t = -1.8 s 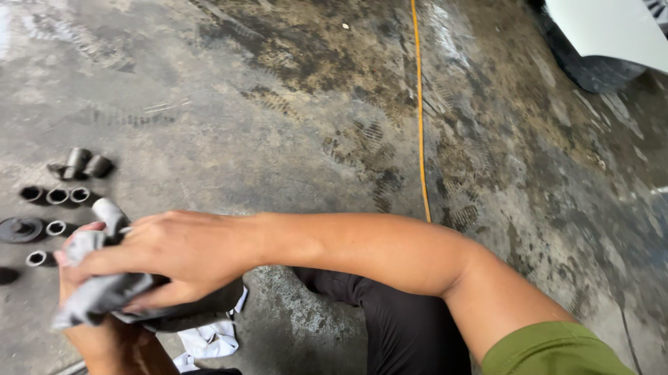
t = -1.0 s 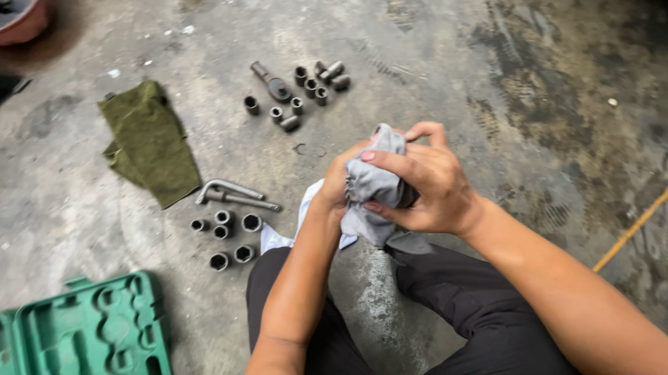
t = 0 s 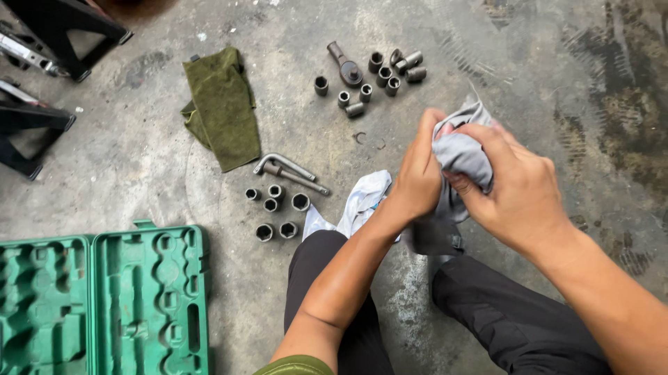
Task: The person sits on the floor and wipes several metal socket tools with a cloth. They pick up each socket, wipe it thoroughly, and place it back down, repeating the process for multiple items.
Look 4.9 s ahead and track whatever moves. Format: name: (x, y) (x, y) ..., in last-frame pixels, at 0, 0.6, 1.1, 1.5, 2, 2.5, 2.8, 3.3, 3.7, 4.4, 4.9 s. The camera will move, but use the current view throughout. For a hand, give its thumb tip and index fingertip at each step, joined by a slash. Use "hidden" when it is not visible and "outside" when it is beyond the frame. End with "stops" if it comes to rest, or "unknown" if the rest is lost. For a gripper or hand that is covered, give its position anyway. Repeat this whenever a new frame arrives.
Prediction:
grey rag: (459, 161) (560, 153) (479, 147) (456, 163) (457, 200) (417, 205) (442, 181) (464, 164) (445, 177) (437, 181) (427, 189)
large metal socket: hidden hidden hidden hidden hidden hidden hidden (444, 157) (457, 169) (478, 188) (437, 202)
left hand: (441, 139)/(450, 127) (484, 155)/(500, 164) (446, 134)/(466, 132) (442, 143)/(469, 143) (456, 182)/(460, 179) (451, 224)/(450, 185) (432, 205)/(428, 183) (433, 197)/(441, 182) (449, 193)/(437, 178) (413, 170)/(435, 164) (421, 224)/(414, 205)
right hand: (454, 168)/(471, 127) (615, 112)/(608, 111) (472, 174)/(483, 149) (447, 183)/(467, 151) (471, 171)/(482, 169) (436, 204)/(459, 178) (488, 161)/(469, 153) (514, 154)/(519, 136) (461, 195)/(463, 167) (505, 173)/(474, 165) (475, 185)/(462, 194)

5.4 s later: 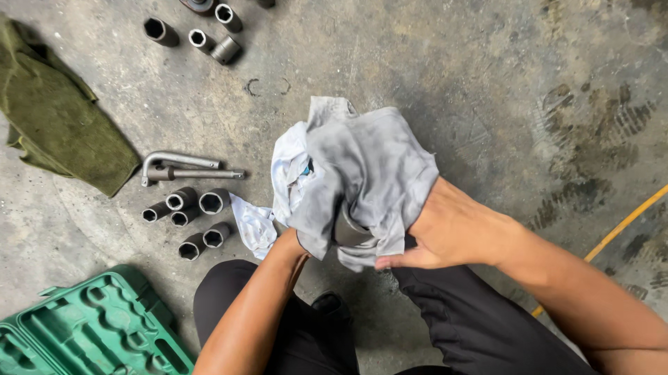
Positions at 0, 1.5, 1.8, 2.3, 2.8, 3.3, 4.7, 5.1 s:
grey rag: (365, 172) (350, 156) (379, 144) (437, 146) (381, 165) (371, 153) (394, 143) (396, 112)
large metal socket: (353, 227) (377, 212) (363, 192) (354, 198) (356, 235) (377, 224) (342, 152) (387, 162)
left hand: (342, 191)/(354, 180) (349, 199)/(355, 188) (327, 205)/(336, 175) (379, 235)/(367, 188) (359, 266)/(357, 227) (372, 233)/(367, 201) (308, 143)/(358, 128) (393, 180)/(374, 139)
right hand: (387, 254)/(381, 207) (422, 182)/(398, 180) (403, 186)/(397, 188) (435, 201)/(418, 183) (401, 274)/(407, 250) (400, 231)/(403, 237) (376, 216)/(375, 194) (422, 165)/(409, 150)

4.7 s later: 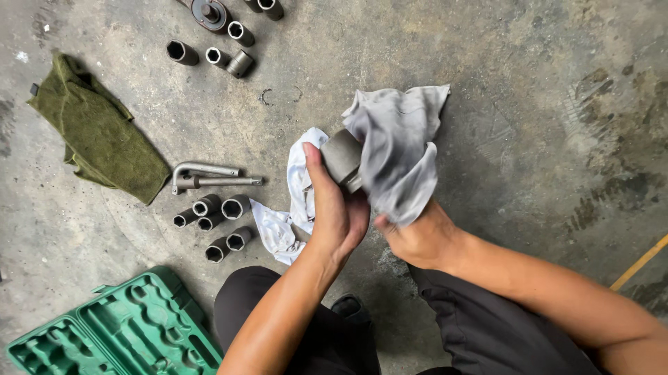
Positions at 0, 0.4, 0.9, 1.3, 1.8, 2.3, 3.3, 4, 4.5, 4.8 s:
grey rag: (399, 146) (401, 113) (423, 143) (425, 175) (444, 128) (393, 97) stops
large metal socket: (343, 158) (390, 166) (406, 188) (418, 181) (392, 141) (222, 167) (228, 248) (219, 270) (279, 225) (262, 210)
stained white rag: (276, 231) (276, 231) (276, 231) (276, 231) (276, 231) (276, 231) (276, 231) (295, 159) (228, 212) (302, 213)
crumpled white cloth: (305, 177) (305, 177) (305, 177) (305, 177) (305, 177) (305, 177) (303, 218) (310, 232) stops
left hand: (307, 152)/(360, 132) (394, 184)/(373, 144) (398, 151)/(407, 154) (437, 176)/(432, 155) (396, 132)/(390, 124) (191, 169)/(210, 157) (202, 254)/(214, 242) (191, 286)/(203, 268) (246, 219)/(258, 212) (260, 211)/(253, 205)
right hand: (379, 220)/(378, 198) (428, 167)/(416, 152) (425, 181)/(428, 156) (448, 152)/(433, 142) (407, 140)/(407, 125) (349, 128)/(332, 108) (317, 197)/(313, 193) (311, 111)/(293, 124) (295, 202)/(272, 175) (290, 175)/(283, 169)

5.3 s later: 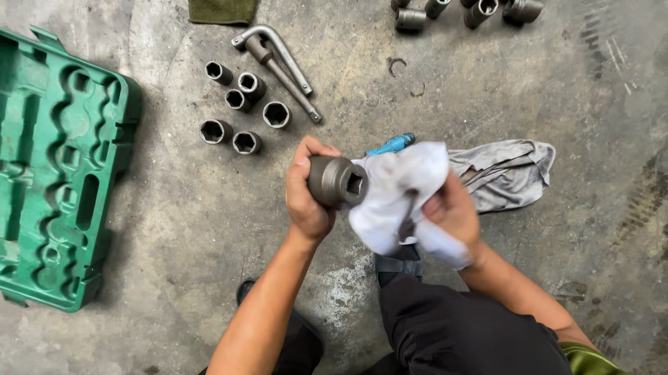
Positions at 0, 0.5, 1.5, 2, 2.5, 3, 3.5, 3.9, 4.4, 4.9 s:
large metal socket: (337, 181) (336, 194) (306, 176) (370, 163) (328, 159) (367, 171) (345, 169) (372, 198) (404, 206) (378, 202)
stained white rag: (402, 198) (375, 223) (420, 185) (385, 210) (376, 166) (390, 183) (383, 175) (403, 175) (376, 213) (382, 208)
left hand: (302, 159)/(330, 159) (323, 189)/(319, 169) (284, 160)/(293, 151) (368, 159)/(360, 152) (310, 141)/(324, 147) (369, 170)/(360, 160) (329, 158)/(332, 155) (376, 197)/(363, 183) (356, 151)/(387, 137) (345, 183)/(376, 177)
right hand: (403, 199)/(400, 169) (361, 225)/(355, 210) (416, 213)/(399, 196) (394, 147)/(374, 154) (393, 199)/(388, 170) (370, 167)/(361, 161) (362, 191)/(365, 160) (379, 170)/(366, 164) (407, 196)/(380, 196) (405, 179)/(388, 161)

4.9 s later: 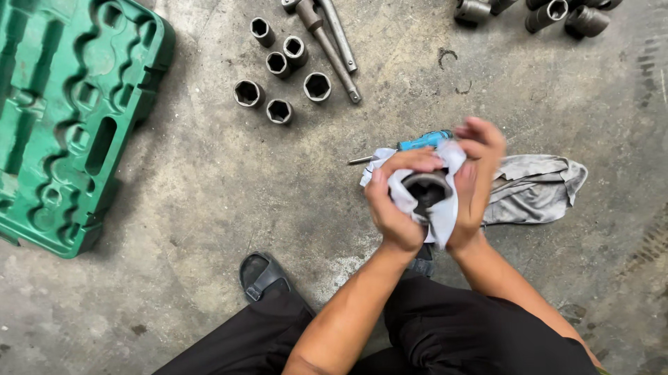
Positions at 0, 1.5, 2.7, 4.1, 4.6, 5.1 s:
large metal socket: (427, 194) (407, 185) hidden hidden hidden (415, 207)
stained white rag: (436, 200) (390, 175) (392, 168) (405, 202) (402, 197) (398, 169)
left hand: (394, 168)/(425, 167) (377, 161)/(402, 149) (391, 157)/(400, 136) (387, 196)/(395, 175) (384, 191)/(384, 187) (363, 146)/(371, 135)
right hand: (466, 174)/(445, 153) (453, 191)/(443, 140) (432, 184)/(432, 146) (389, 223)/(386, 227) (393, 224)/(392, 219) (410, 213)/(398, 208)

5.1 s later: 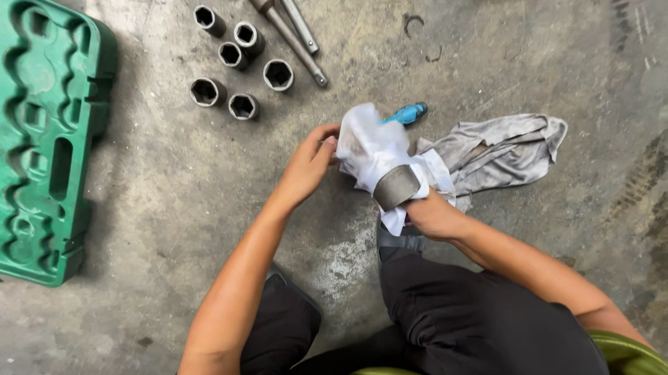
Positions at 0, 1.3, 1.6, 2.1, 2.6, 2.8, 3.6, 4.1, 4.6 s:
large metal socket: (397, 187) hidden hidden (372, 146) (338, 144) (337, 143) (399, 167) (412, 149) (346, 225)
stained white rag: (376, 151) (380, 140) (417, 111) (526, 158) (618, 116) (609, 142) (428, 200) (422, 191) (409, 195)
left hand: (334, 134)/(342, 121) (381, 141)/(392, 128) (388, 147)/(398, 132) (395, 165)/(383, 126) (374, 163)/(340, 115) (378, 163)/(339, 112) (398, 157)/(385, 124) (430, 162)/(397, 130) (350, 248)/(345, 201)
right hand: (393, 195)/(381, 190) (390, 140)/(386, 131) (447, 106)/(413, 128) (582, 181)/(567, 140) outside/(663, 101) outside/(626, 104) (440, 154)/(426, 147) (445, 136)/(429, 133) (369, 188)/(360, 179)

